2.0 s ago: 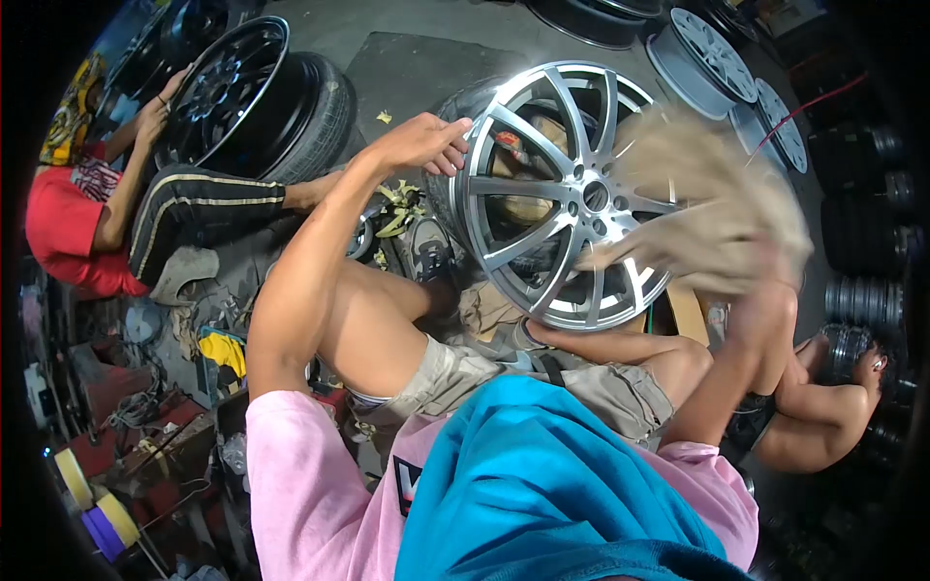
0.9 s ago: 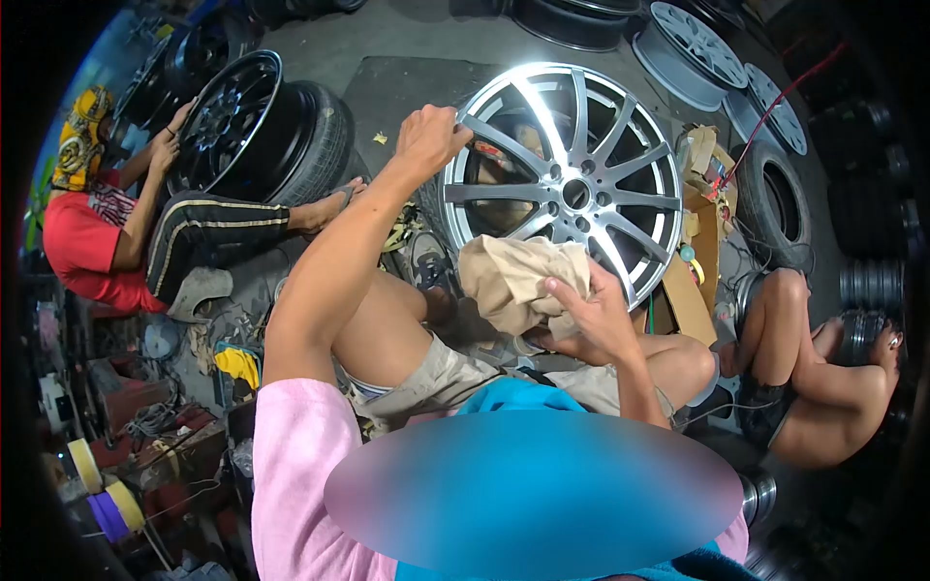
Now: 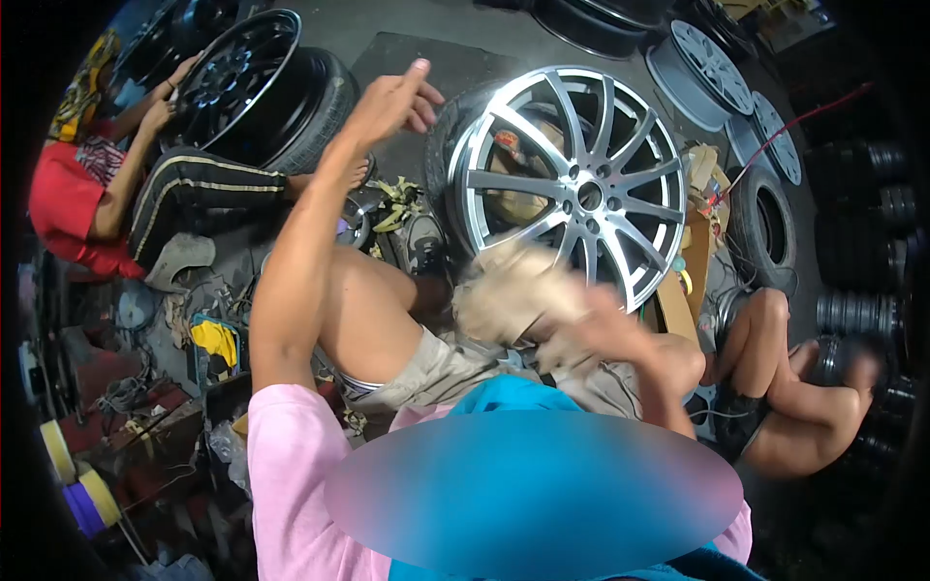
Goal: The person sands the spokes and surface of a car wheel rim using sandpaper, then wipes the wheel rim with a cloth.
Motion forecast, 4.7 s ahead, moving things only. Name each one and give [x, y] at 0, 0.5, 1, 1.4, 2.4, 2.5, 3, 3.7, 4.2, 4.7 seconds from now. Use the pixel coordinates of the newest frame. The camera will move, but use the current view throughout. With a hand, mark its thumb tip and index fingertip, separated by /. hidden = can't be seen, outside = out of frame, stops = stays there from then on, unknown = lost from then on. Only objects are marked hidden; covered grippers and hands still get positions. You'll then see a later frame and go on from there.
beige cloth: [516, 293] [483, 224] [845, 341] [500, 325] [516, 302] [522, 300] [566, 257] [536, 241] [616, 265] [544, 298]
left hand: [425, 61]/[435, 101] [456, 69]/[451, 104] [446, 87]/[438, 115] [440, 93]/[432, 119] [552, 304]/[532, 284] [544, 306]/[529, 283] [592, 232]/[588, 229] [575, 189]/[565, 197] [513, 165]/[520, 176] [473, 113]/[464, 138]
right hand: [565, 321]/[553, 298] [532, 287]/[547, 277] [825, 317]/[818, 307] [524, 362]/[529, 360] [578, 285]/[573, 288] [597, 271]/[589, 276] [604, 191]/[578, 190] [586, 218]/[558, 194] [779, 321]/[738, 233] [497, 257]/[492, 232]

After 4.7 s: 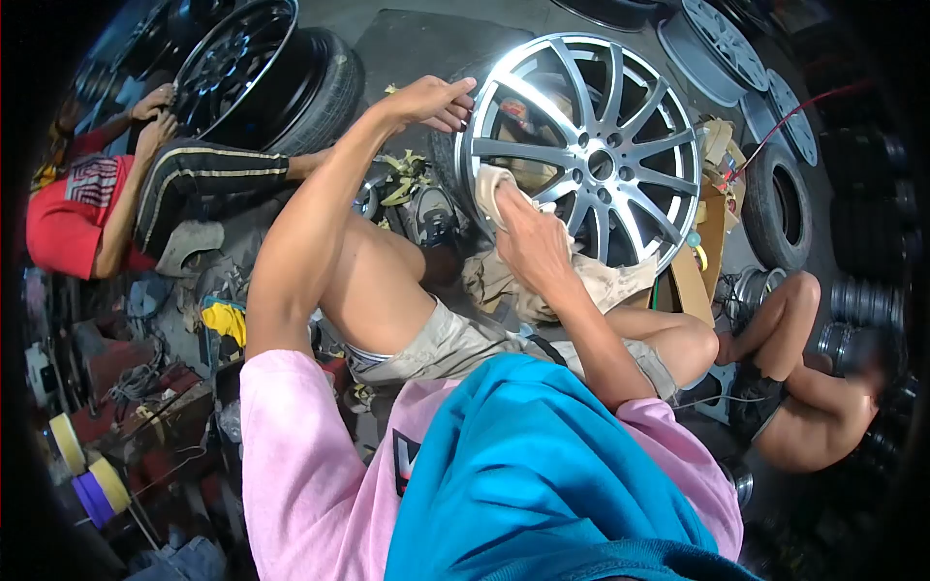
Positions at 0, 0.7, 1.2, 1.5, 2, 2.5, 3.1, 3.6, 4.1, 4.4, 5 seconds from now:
beige cloth: [552, 269] [551, 260] [543, 263] [550, 255] [547, 252] [550, 255] [542, 256] [543, 258] [549, 260] [545, 264] [519, 253]
left hand: [474, 81]/[468, 107] [493, 77]/[472, 111] [487, 76]/[473, 112] [483, 70]/[477, 109] [490, 76]/[477, 112] [486, 72]/[476, 114] [492, 73]/[472, 113] [494, 79]/[476, 114] [492, 79]/[475, 115] [485, 75]/[475, 113] [478, 69]/[468, 105]
right hand: [502, 226]/[496, 200] [490, 191]/[489, 178] [491, 211]/[491, 199] [504, 216]/[505, 199] [497, 205]/[496, 185] [516, 211]/[517, 192] [520, 197]/[523, 181] [506, 201]/[503, 183] [503, 200]/[499, 185] [504, 210]/[502, 194] [498, 166]/[491, 154]

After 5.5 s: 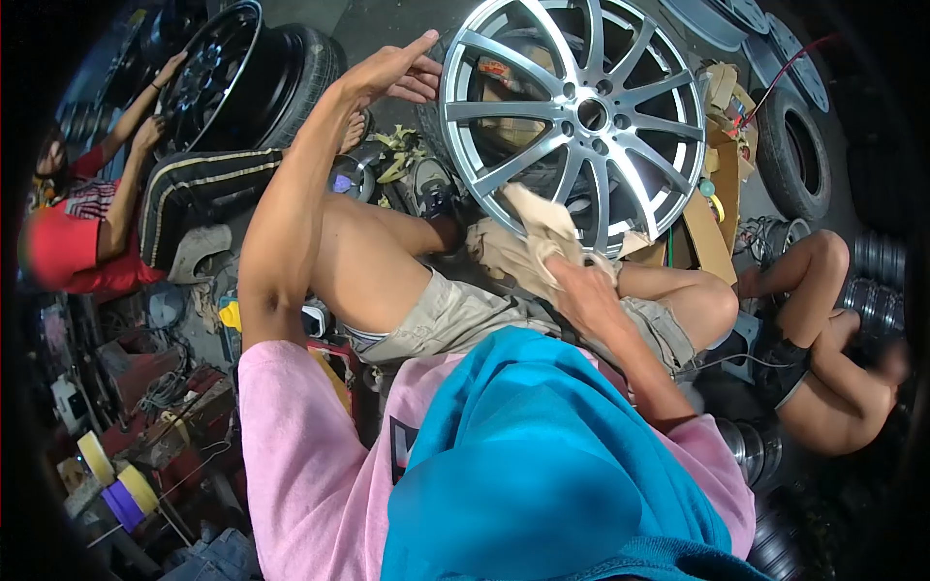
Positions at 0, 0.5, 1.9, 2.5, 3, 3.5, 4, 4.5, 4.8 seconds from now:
beige cloth: [541, 244] [621, 273] [612, 217] [630, 226] [626, 221] [620, 212] [664, 206] [636, 211] [641, 195]
left hand: [439, 37]/[437, 73] [438, 34]/[436, 69] [443, 45]/[433, 78] [442, 46]/[431, 79] [442, 55]/[428, 88] [451, 59]/[436, 95] [443, 56]/[430, 88] [436, 63]/[424, 92] [426, 63]/[418, 93]
right hand: [565, 286]/[556, 268] [671, 265]/[678, 245] [623, 150]/[623, 136] [639, 198]/[634, 178] [634, 168]/[638, 147] [626, 139]/[628, 121] [690, 135]/[683, 124] [625, 116]/[619, 96] [621, 99]/[619, 87]

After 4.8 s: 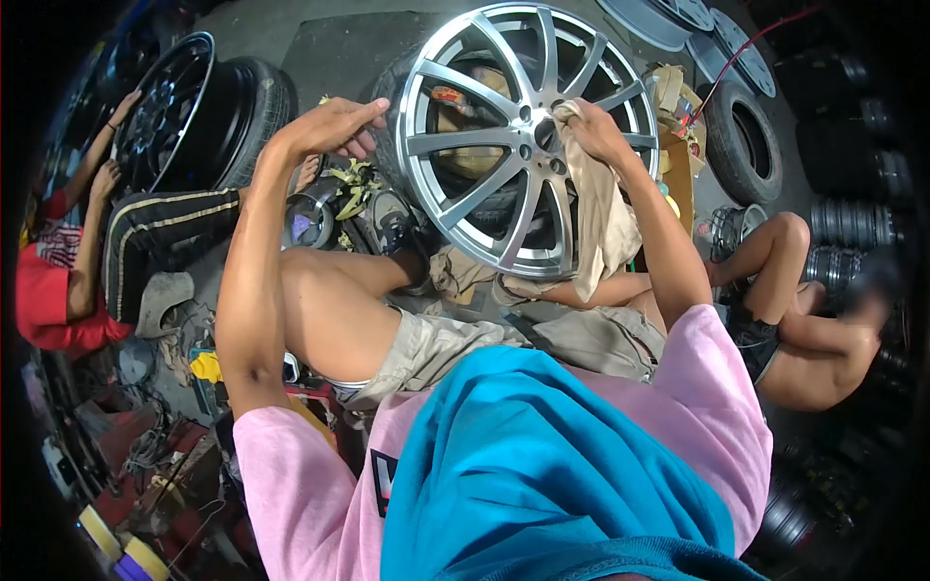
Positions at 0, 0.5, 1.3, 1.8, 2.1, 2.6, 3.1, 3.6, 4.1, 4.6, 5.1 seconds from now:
beige cloth: [602, 211] [600, 216] [596, 232] [607, 233] [588, 222] [528, 333] [535, 343] [555, 367] [532, 417] [576, 420] [525, 388]
left hand: [386, 100]/[377, 129] [407, 102]/[393, 131] [369, 61]/[369, 83] unknown
right hand: [577, 118]/[574, 106] [559, 130]/[554, 121] [595, 188]/[586, 181] [561, 189]/[558, 170] [565, 159]/[564, 151] [491, 340]/[468, 334] [500, 368]/[481, 334] [558, 373]/[556, 359] [566, 411]/[549, 399] [636, 401]/[613, 378] [569, 395]/[540, 366]

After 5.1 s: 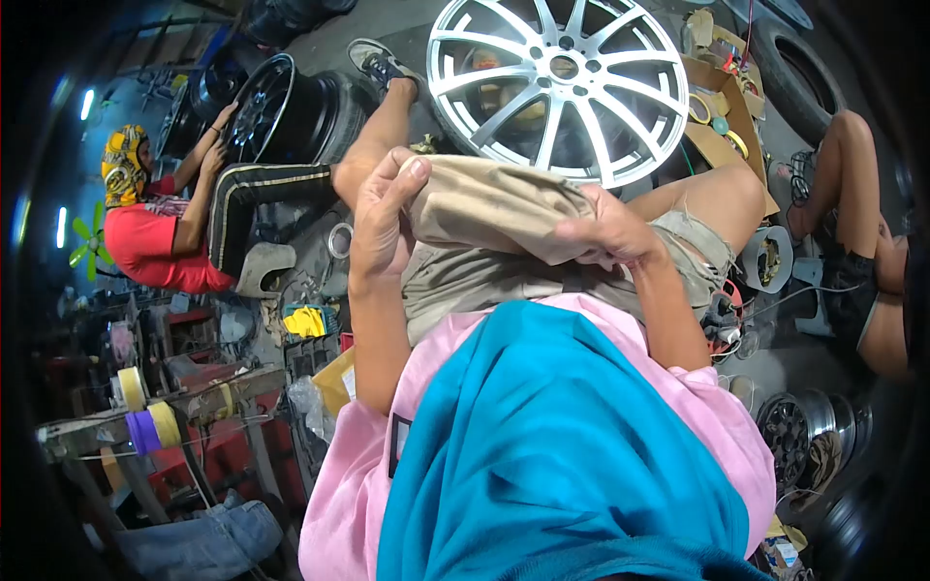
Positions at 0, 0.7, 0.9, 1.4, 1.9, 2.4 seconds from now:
beige cloth: [494, 208] [467, 177] [562, 127] [603, 102] [512, 155] [510, 161]
left hand: [416, 161]/[416, 169] [385, 132]/[386, 134] [409, 148]/[399, 150] [427, 142]/[397, 136] [433, 142]/[410, 136] [442, 146]/[436, 147]
right hand: [554, 225]/[533, 212] [526, 230]/[532, 218] [595, 150]/[582, 120] [607, 118]/[616, 85] [503, 166]/[498, 148] [500, 155]/[500, 145]

